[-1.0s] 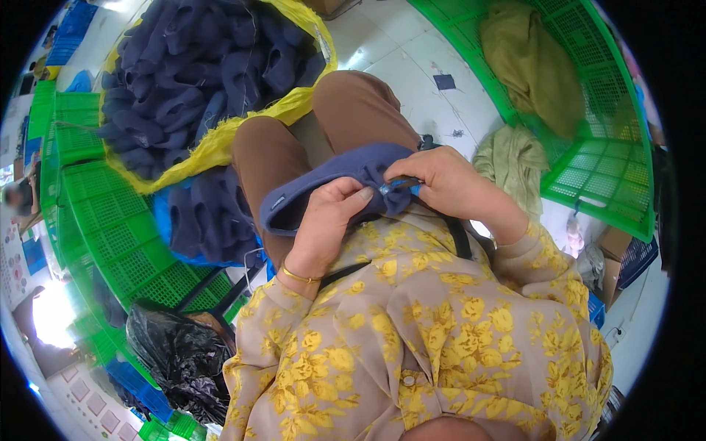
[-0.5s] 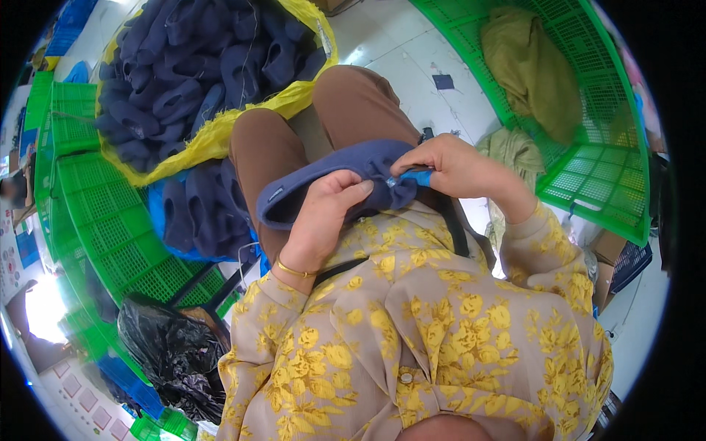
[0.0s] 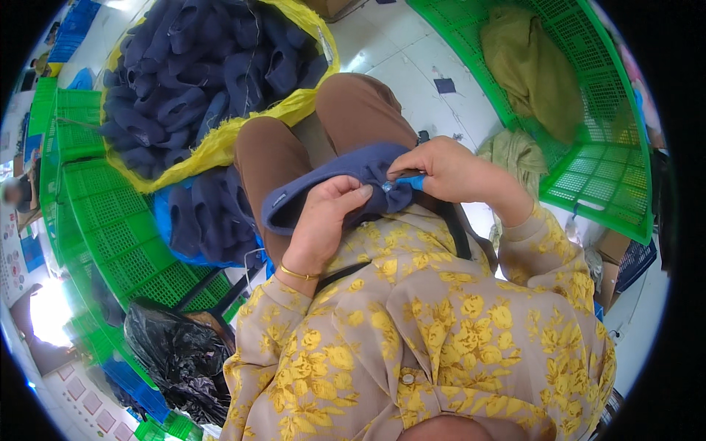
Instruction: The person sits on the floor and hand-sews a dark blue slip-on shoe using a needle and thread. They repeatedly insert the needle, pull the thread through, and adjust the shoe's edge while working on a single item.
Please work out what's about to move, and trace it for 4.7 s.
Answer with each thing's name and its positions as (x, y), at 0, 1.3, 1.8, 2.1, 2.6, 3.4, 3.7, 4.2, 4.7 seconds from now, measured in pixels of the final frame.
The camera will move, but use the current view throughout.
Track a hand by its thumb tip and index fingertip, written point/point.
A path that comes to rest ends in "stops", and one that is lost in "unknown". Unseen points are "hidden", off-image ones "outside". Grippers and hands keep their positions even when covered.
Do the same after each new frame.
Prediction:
dark blue slip-on shoe with bow: (336, 181) (339, 182) (341, 182) (339, 180) (342, 181) (301, 144) (278, 181) (300, 185) (303, 180)
sewing needle with thread: (394, 184) hidden hidden hidden hidden hidden (537, 133) hidden hidden
small dark thread snips: hidden hidden hidden hidden hidden hidden (617, 104) (576, 73) (501, 36)
left hand: (368, 186)/(369, 190) (376, 181)/(378, 187) (373, 182)/(381, 177) (374, 185)/(381, 175) (379, 187)/(385, 180) (330, 201)/(318, 187) (288, 224)/(285, 223) (305, 232)/(294, 215) (299, 243)/(292, 231)
right hand: (421, 178)/(395, 178) (391, 180)/(389, 150) (385, 190)/(377, 177) (391, 190)/(379, 182) (391, 198)/(374, 192) (347, 191)/(340, 190) (578, 90)/(573, 90) (575, 49)/(560, 30) (481, 14)/outside

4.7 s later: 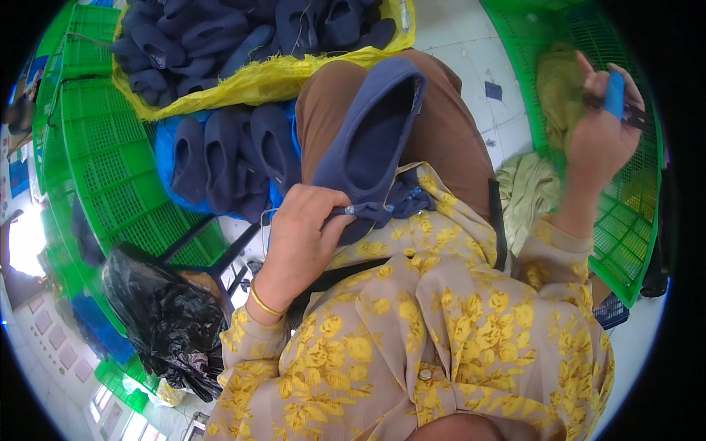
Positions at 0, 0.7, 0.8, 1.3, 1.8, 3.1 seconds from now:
sewing needle with thread: hidden (367, 198) (367, 208) (364, 211) stops
right hand: (608, 81)/(607, 63) (395, 198)/(384, 188) (393, 211)/(378, 201) (400, 212)/(375, 206) (403, 210)/(377, 205) (403, 217)/(365, 207)

